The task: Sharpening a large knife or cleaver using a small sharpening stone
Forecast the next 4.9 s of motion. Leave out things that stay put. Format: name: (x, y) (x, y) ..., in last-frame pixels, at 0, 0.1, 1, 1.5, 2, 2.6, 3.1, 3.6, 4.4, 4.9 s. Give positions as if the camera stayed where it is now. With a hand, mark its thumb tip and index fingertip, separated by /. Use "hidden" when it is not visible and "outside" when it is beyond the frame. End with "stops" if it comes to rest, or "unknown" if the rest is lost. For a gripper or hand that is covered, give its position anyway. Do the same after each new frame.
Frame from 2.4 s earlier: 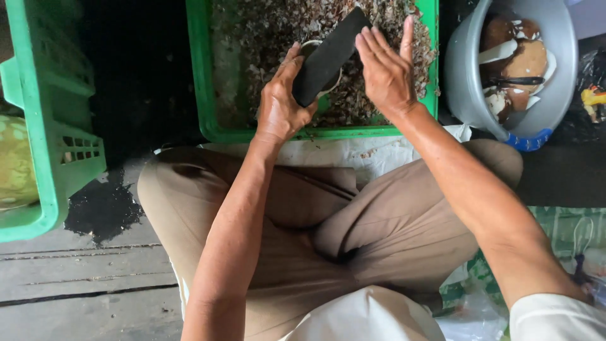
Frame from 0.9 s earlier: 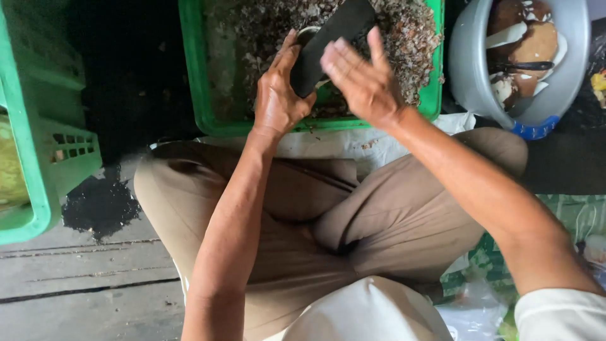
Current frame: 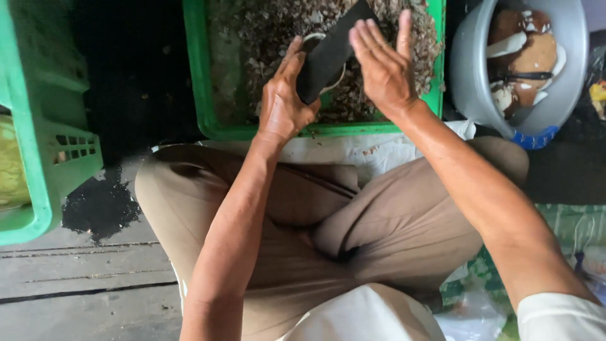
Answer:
right hand: (349, 60)/(340, 44) (335, 76)/(325, 63) (522, 58)/(510, 43) (503, 68)/(494, 51) (343, 75)/(334, 64) (343, 84)/(330, 66) (341, 79)/(328, 65) (344, 68)/(334, 57) (359, 54)/(345, 38) (346, 73)/(334, 56)

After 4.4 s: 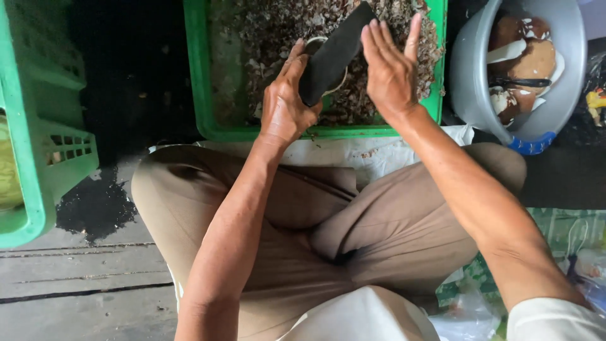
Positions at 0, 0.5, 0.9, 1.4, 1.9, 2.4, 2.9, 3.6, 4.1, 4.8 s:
small metal blade: hidden hidden hidden (370, 30) (356, 42) (353, 46) (350, 48) (349, 35) (360, 57) (362, 61)
dark rectangular sharpening stone: (336, 54) (335, 54) (340, 54) (342, 30) stops
left hand: (317, 97)/(305, 51) (318, 96)/(304, 51) (321, 94)/(305, 48) (368, 40)/(351, 12) (346, 33)/(340, 25) (342, 30)/(335, 28) (334, 23)/(330, 31) (363, 46)/(346, 26) (367, 60)/(360, 30) (368, 54)/(363, 33)
right hand: (358, 58)/(345, 41) (345, 76)/(334, 59) (377, 53)/(367, 33) (382, 40)/(371, 15) (364, 60)/(355, 34) (360, 67)/(354, 41) (362, 70)/(362, 43) (363, 64)/(365, 24) (373, 54)/(341, 60) (375, 56)/(341, 65)

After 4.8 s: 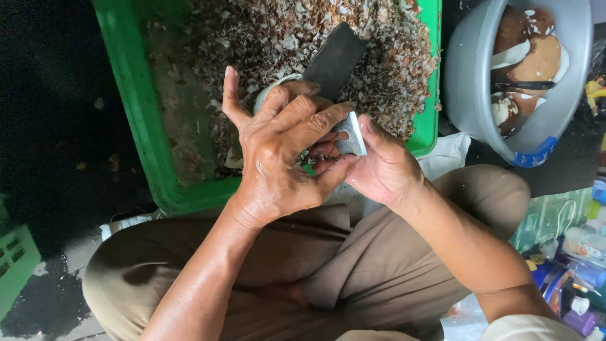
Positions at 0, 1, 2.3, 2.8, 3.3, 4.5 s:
small metal blade: (350, 134) (347, 128) (333, 122) (336, 124) (350, 96) hidden
dark rectangular sharpening stone: (322, 77) (322, 77) (322, 77) (322, 77) (322, 77) (316, 100)
left hand: (360, 150)/(351, 111) (353, 140)/(339, 110) (338, 121)/(315, 125) (332, 115)/(315, 125) (312, 95)/(305, 114) (301, 147)/(269, 115)
right hand: (365, 118)/(324, 122) (355, 107)/(328, 110) (335, 140)/(332, 124) (333, 145)/(330, 123) (362, 108)/(358, 96) (321, 129)/(310, 119)

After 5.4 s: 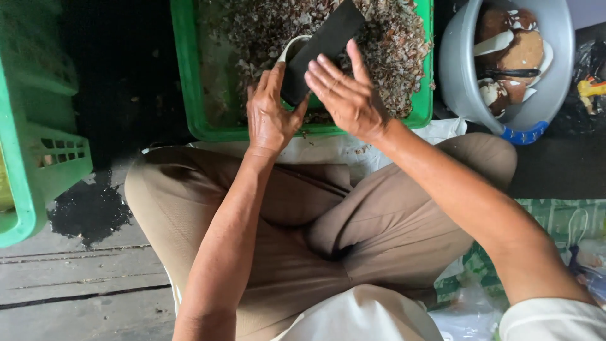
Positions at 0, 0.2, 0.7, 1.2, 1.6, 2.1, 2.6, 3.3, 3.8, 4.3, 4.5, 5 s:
right hand: (322, 71)/(314, 63) (322, 77)/(312, 68) (327, 74)/(314, 67) (334, 68)/(321, 57) (341, 57)/(334, 39) (334, 63)/(325, 50) (329, 69)/(320, 59) (334, 65)/(323, 56) (337, 71)/(326, 59) (333, 73)/(321, 60) (342, 64)/(328, 49) (340, 67)/(328, 53)

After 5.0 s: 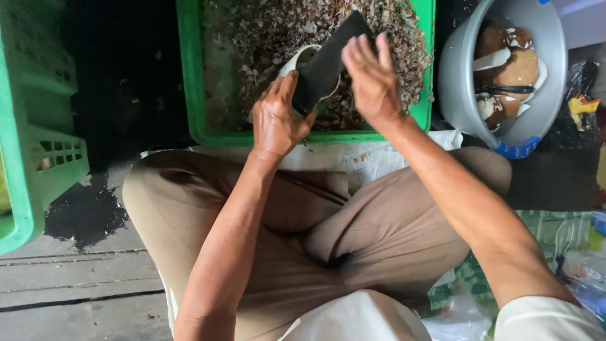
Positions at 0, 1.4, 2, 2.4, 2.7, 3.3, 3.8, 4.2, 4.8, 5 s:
small metal blade: hidden (385, 44) (351, 53) (349, 54) (346, 56) hidden hidden hidden hidden hidden
right hand: (342, 76)/(331, 61) (393, 46)/(392, 34) (359, 58)/(356, 43) (357, 60)/(353, 45) (354, 61)/(350, 47) (334, 67)/(329, 59) (332, 76)/(324, 62) (332, 71)/(325, 59) (346, 65)/(341, 51) (332, 74)/(326, 65)

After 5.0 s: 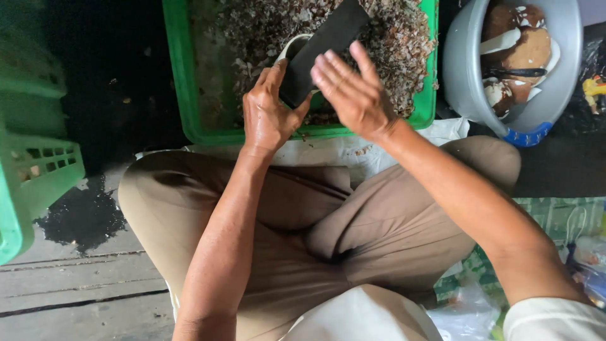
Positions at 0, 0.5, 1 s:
right hand: (330, 69)/(322, 60) (336, 68)/(325, 54) (343, 67)/(331, 49)

